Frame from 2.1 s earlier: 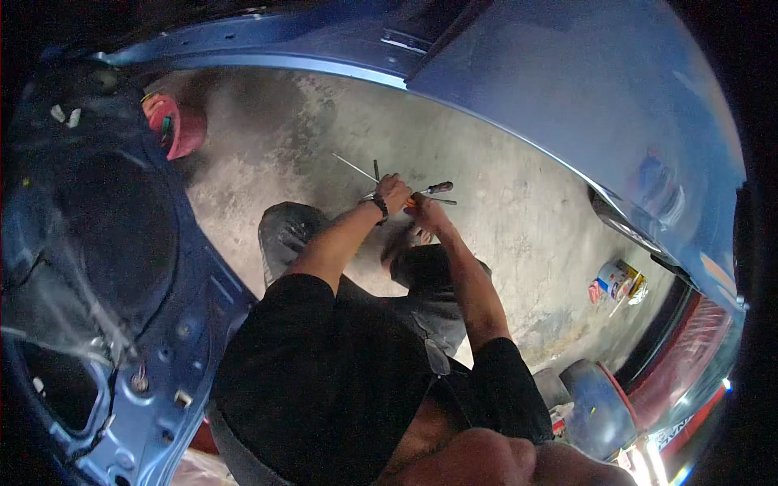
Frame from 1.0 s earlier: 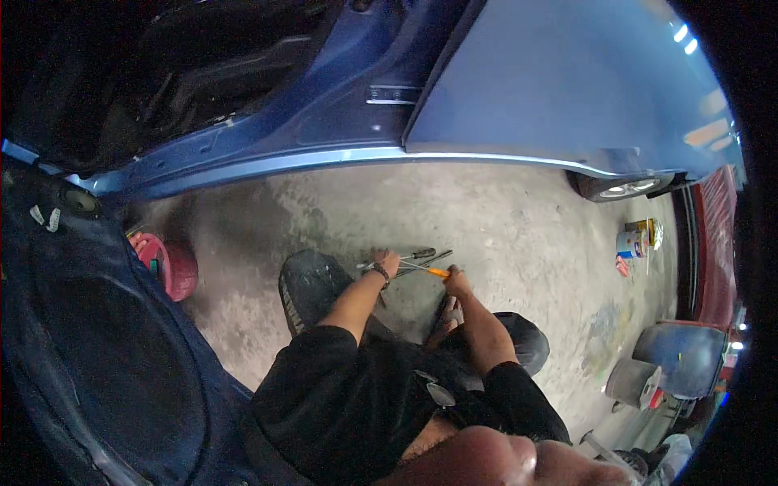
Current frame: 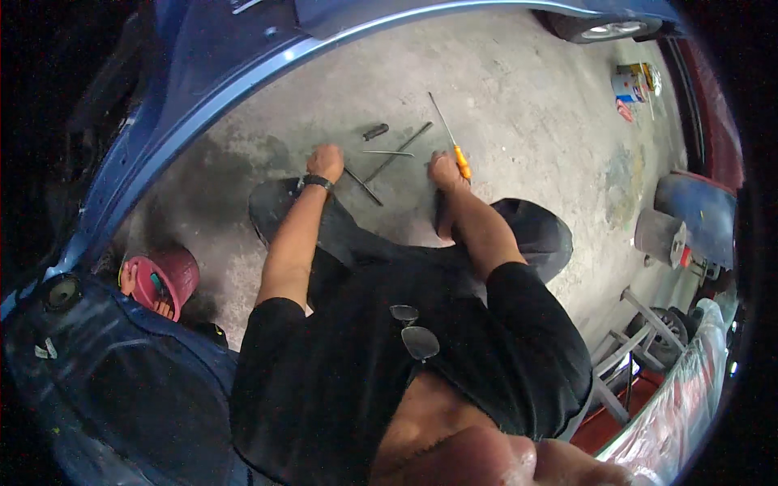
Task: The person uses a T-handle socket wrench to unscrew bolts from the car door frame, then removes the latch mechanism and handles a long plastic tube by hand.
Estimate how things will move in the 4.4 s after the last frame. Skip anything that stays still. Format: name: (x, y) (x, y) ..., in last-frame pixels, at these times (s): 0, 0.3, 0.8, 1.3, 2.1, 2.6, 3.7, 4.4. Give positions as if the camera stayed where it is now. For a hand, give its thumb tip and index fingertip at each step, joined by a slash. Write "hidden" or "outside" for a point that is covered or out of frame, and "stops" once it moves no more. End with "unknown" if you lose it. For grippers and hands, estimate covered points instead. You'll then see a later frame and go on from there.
T-handle socket wrench: (395, 154) (395, 154) (406, 155) (432, 155) (302, 93) (271, 27) (259, 27) (248, 36)
dark red-handled screwdriver: (362, 137) (361, 137) (364, 142) (369, 148) (322, 205) stops
left hand: (341, 153)/(336, 156) (345, 161)/(343, 162) (360, 160)/(358, 165) (368, 162)/(365, 157) (247, 22)/(287, 6) outside outside outside
right hand: (429, 164)/(435, 162) (365, 190)/(366, 174) (383, 188)/(383, 176) (427, 166)/(434, 160) (355, 174)/(331, 152) (290, 83)/(258, 82) (300, 79)/(240, 87) (300, 47)/(216, 73)

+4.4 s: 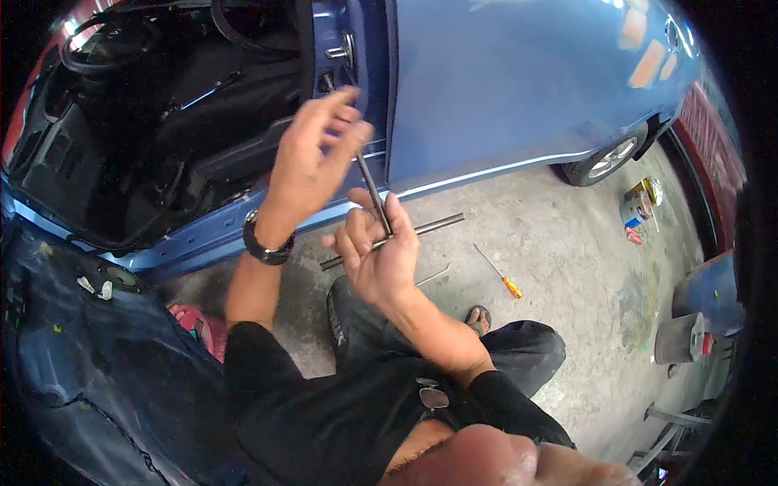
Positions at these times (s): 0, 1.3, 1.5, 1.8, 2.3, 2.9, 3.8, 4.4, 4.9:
T-handle socket wrench: (370, 185) (348, 179) (330, 186) (346, 179) (332, 178) (342, 178) (347, 173) (352, 164) (375, 166)
left hand: (369, 135)/(364, 109) (345, 162)/(356, 179) (331, 163)/(344, 179) (351, 158)/(364, 172) (325, 136)/(343, 151) (337, 147)/(351, 160) (343, 140)/(357, 151) (342, 129)/(356, 141) (356, 124)/(371, 131)
right hand: (386, 195)/(347, 196) (426, 264)/(402, 239) (396, 259)/(391, 209) (313, 289)/(311, 248) (393, 239)/(361, 230) (358, 251)/(378, 200) (366, 257)/(367, 218) (371, 239)/(385, 202) (412, 265)/(406, 245)

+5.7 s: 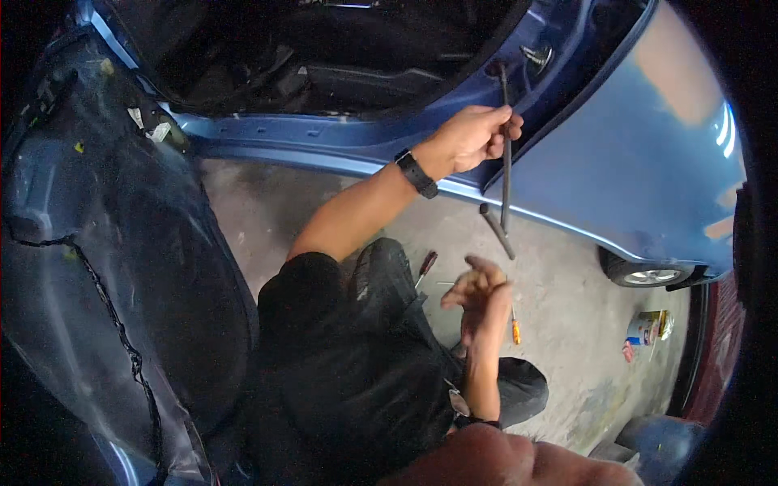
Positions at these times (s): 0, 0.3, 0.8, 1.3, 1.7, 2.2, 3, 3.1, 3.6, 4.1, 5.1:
T-handle socket wrench: (507, 164) (515, 168) (512, 160) (500, 160) (492, 168) (488, 162) (477, 166) (481, 172) (482, 166) (485, 171) (487, 172)
left hand: (506, 111)/(516, 126) (508, 107)/(520, 123) (515, 122)/(521, 149) (504, 121)/(511, 138) (500, 120)/(506, 137) (497, 111)/(503, 128) (491, 108)/(497, 123) (494, 112)/(500, 126) (492, 103)/(498, 118) (495, 96)/(504, 113) (492, 95)/(502, 109)
right hand: (502, 278)/(484, 255) (527, 229)/(519, 210) (501, 243)/(523, 204) (492, 280)/(525, 261) (502, 261)/(470, 249) (482, 245)/(519, 209) (464, 276)/(480, 249) (458, 288)/(472, 264) (470, 255)/(486, 220) (485, 230)/(498, 201) (471, 257)/(481, 233)

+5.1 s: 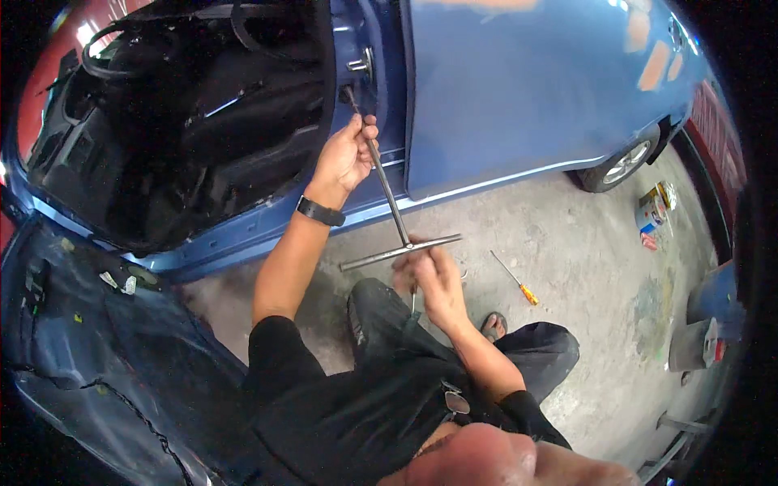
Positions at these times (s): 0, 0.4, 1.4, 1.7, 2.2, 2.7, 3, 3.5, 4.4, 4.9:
T-handle socket wrench: (385, 185) (382, 176) (363, 194) (359, 183) (398, 212) (453, 264) (468, 263) (471, 278) (477, 290) (480, 293)
left hand: (359, 114)/(375, 120) (351, 110)/(365, 116) (354, 106)/(363, 108) (350, 106)/(361, 114) (350, 103)/(353, 110) (348, 87)/(331, 95) (348, 85)/(330, 84) (339, 89)/(315, 83) (338, 94)/(317, 88) (348, 89)/(330, 89)
right hand: (405, 267)/(409, 239) (394, 275)/(385, 241) (422, 261)/(395, 240) (395, 251)/(383, 212) (425, 284)/(417, 262) (456, 316)/(445, 304) (456, 316)/(445, 305) (452, 317)/(442, 313) (462, 312)/(457, 310) (466, 274)/(461, 274)

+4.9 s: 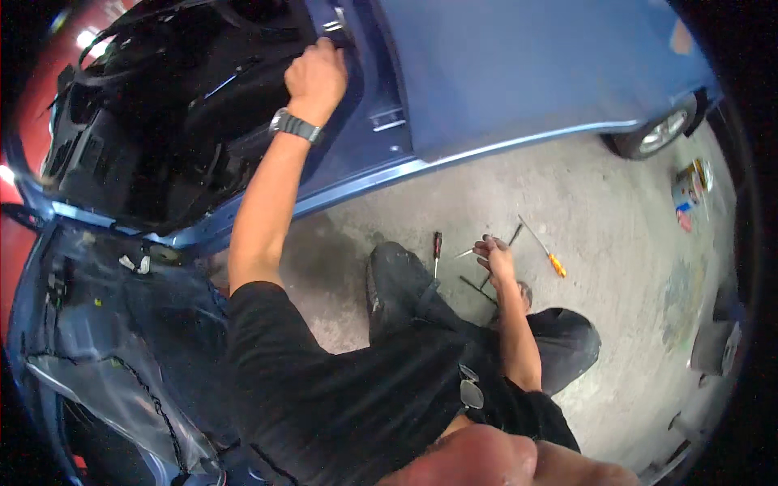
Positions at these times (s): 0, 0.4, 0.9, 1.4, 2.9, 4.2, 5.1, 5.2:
left hand: (344, 50)/(326, 53) (349, 46)/(332, 55) (347, 49)/(327, 49) (324, 44)/(341, 63) (339, 58)/(327, 50) (346, 66)/(324, 62) (341, 61)/(322, 65) (342, 61)/(324, 61)
right hand: (491, 241)/(487, 241) (513, 225)/(513, 217) (510, 237)/(513, 223) (511, 245)/(517, 229) (506, 254)/(513, 234) (497, 258)/(503, 239) stops

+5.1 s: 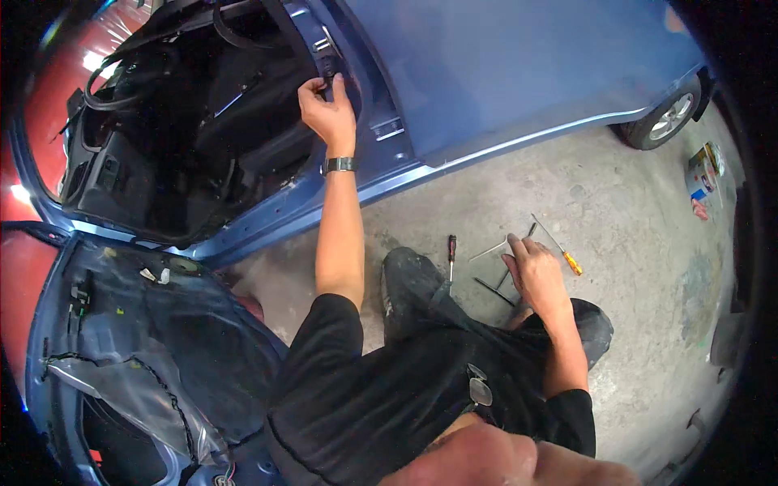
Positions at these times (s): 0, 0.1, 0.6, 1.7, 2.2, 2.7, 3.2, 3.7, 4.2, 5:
small black door latch switch: (329, 75) (327, 71) (330, 82) (327, 72) (326, 75) (324, 85) (322, 82) (327, 87) (335, 79) (315, 92)
left hand: (336, 76)/(319, 80) (336, 75)/(320, 77) (337, 83)/(324, 78) (340, 80)/(322, 79) (339, 78)/(321, 75) (339, 86)/(323, 83) (336, 83)/(321, 78) (339, 88)/(324, 84) (347, 76)/(331, 82) (320, 76)/(318, 89)
right hand: (508, 257)/(513, 238) (505, 261)/(512, 241) (505, 268)/(512, 246) (500, 268)/(506, 245) (500, 271)/(506, 248) (499, 272)/(505, 248) (500, 276)/(508, 252) (499, 277)/(504, 256) (522, 273)/(528, 254) (500, 210)/(495, 192)

